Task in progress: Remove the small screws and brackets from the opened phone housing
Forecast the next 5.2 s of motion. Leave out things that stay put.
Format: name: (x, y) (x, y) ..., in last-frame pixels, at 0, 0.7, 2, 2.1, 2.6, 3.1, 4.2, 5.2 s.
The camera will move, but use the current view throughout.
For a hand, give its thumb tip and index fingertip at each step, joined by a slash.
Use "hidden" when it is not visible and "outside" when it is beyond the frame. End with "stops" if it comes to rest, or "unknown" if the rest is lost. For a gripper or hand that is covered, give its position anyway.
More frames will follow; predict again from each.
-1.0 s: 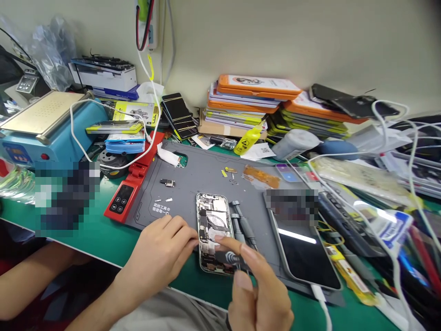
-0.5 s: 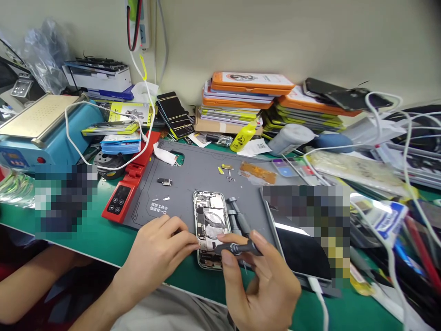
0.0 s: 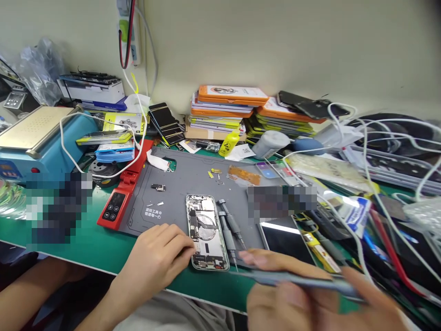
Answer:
gray precision screwdriver: (296, 280) (212, 254) (211, 248) (212, 248) (280, 250) (292, 249) (235, 221) (235, 221)
gray precision screwdriver: (234, 225) (234, 225) (234, 225) (234, 225) (234, 225) (234, 225) (240, 254) (213, 259)
left hand: (193, 245)/(191, 251) (154, 217)/(156, 219) (146, 218)/(158, 211) (146, 218)/(157, 210) (182, 247)/(194, 245) (191, 244)/(196, 249) (164, 233)/(169, 233) (184, 246)/(187, 252)
right hand: (297, 274)/(330, 259) (209, 248)/(202, 245) (210, 238)/(202, 243) (210, 238)/(202, 243) (258, 231)/(257, 221) (282, 244)/(291, 219) (229, 253)/(244, 236) (208, 262)/(208, 249)

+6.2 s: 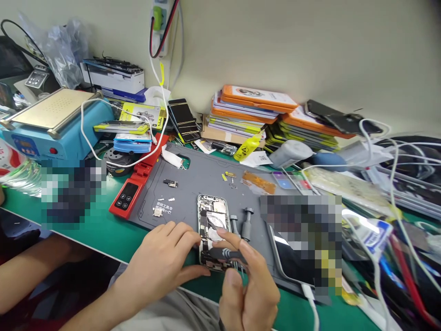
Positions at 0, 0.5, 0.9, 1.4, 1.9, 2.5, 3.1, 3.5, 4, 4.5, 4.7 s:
gray precision screwdriver: (247, 226) (247, 226) (247, 226) (247, 226) (247, 226) (247, 226) (247, 226) (247, 226) (259, 236) (270, 239) (270, 239)
gray precision screwdriver: (226, 255) (250, 254) (260, 256) (247, 259) (240, 262) (248, 262) (258, 273) (276, 236) (252, 216) stops
gray precision screwdriver: (235, 230) (235, 230) (235, 230) (235, 230) (235, 230) (235, 230) (235, 230) (235, 230) (235, 230) (235, 230) (251, 232)
left hand: (209, 269)/(197, 248) (205, 259)/(202, 247) (201, 244)/(197, 254) (190, 237)/(187, 255) (192, 240)/(188, 257) (200, 243)/(190, 256) (204, 256)/(203, 260) (191, 241)/(189, 257) stops
right hand: (224, 263)/(231, 242) (232, 254)/(265, 237) (241, 253)/(268, 240) (231, 258)/(244, 244) (229, 264)/(244, 248) (240, 272)/(262, 253) (241, 272)/(265, 261) (265, 230)/(259, 227) (236, 223)/(239, 225) (244, 225)/(242, 230) (254, 234)/(254, 230)

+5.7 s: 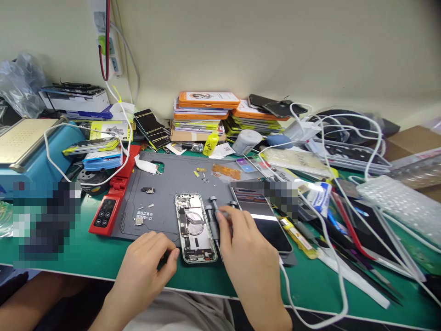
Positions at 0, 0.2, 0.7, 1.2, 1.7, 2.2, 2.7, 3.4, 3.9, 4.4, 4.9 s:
gray precision screwdriver: (232, 210) (228, 217) (257, 223) (214, 245) (210, 248) (205, 252) (210, 251) (212, 251) (198, 251) (196, 248) (204, 259)
left hand: (172, 245)/(172, 261) (177, 246)/(175, 260) (187, 262)/(189, 265) (183, 254)/(186, 262) (181, 252)/(187, 256) (176, 245)/(177, 262) (185, 256)/(188, 257) (173, 246)/(177, 255) (172, 245)/(176, 246) (163, 223)/(168, 220) (160, 223)/(170, 216)
right hand: (220, 215)/(220, 214) (217, 211)/(219, 213) (239, 225)/(259, 218) (206, 244)/(212, 233) (203, 247)/(209, 238) (203, 260)/(209, 242) (203, 255)/(210, 240) (199, 246)/(198, 239) (193, 242)/(190, 251) (193, 242)/(190, 249) (204, 250)/(192, 251)

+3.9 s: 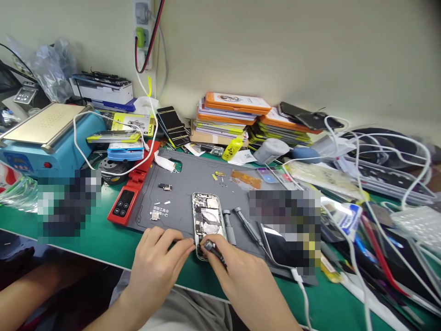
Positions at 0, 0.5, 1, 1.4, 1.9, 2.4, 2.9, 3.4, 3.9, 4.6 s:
gray precision screwdriver: (215, 252) (213, 249) (221, 261) (229, 252) (188, 206) (191, 210) (224, 255) (230, 258) (222, 268) (223, 280)
left hand: (188, 242)/(192, 244) (178, 219)/(183, 217) (176, 219)/(185, 214) (184, 233)/(185, 232) (177, 230)/(178, 237) (167, 225)/(170, 237) (181, 233)/(175, 240) (198, 254)/(204, 252) stops
right hand: (210, 243)/(205, 251) (212, 243)/(206, 249) (221, 252)/(207, 251) (219, 245)/(213, 246) (187, 207)/(185, 210) (187, 211)/(186, 211) (212, 250)/(205, 248) (220, 249)/(208, 244) (227, 254)/(208, 244) (223, 266)/(208, 248)

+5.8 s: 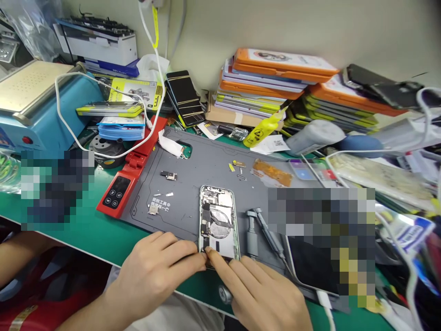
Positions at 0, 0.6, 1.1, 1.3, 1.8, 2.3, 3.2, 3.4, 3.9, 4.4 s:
gray precision screwdriver: (224, 292) (330, 273) outside (258, 263) (247, 270) (248, 270) (218, 232) (233, 242) (234, 256) (231, 257)
left hand: (200, 263)/(204, 262) (179, 243)/(176, 268) (182, 245)/(174, 260) (186, 252)/(178, 259) (184, 262)/(194, 265) (182, 261)/(195, 266) (178, 247)/(171, 273) (181, 248)/(182, 265) (187, 270)/(194, 263) (193, 275)/(198, 273)
right hand: (236, 269)/(210, 250) (353, 263)/(366, 229) (355, 322)/(438, 322) (276, 267)/(294, 236) (263, 271)/(288, 250) (262, 274)/(284, 248) (213, 234)/(216, 212) (229, 244)/(246, 221) (233, 256)/(257, 224) (234, 252)/(250, 221)

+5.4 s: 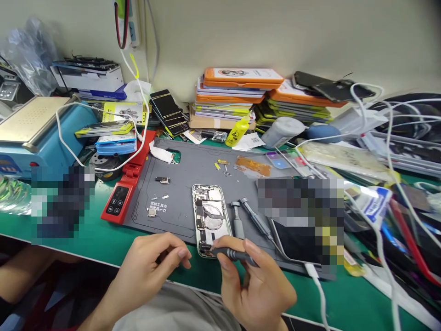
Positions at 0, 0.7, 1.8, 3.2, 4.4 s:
left hand: (184, 246)/(185, 265) (187, 249)/(191, 265) (194, 266)/(200, 266) (195, 266)/(197, 267) (193, 252)/(200, 253)
right hand: (219, 251)/(226, 238) (223, 248)/(240, 233) (243, 257)/(267, 231) (239, 255)/(263, 230) (227, 251)/(233, 231)

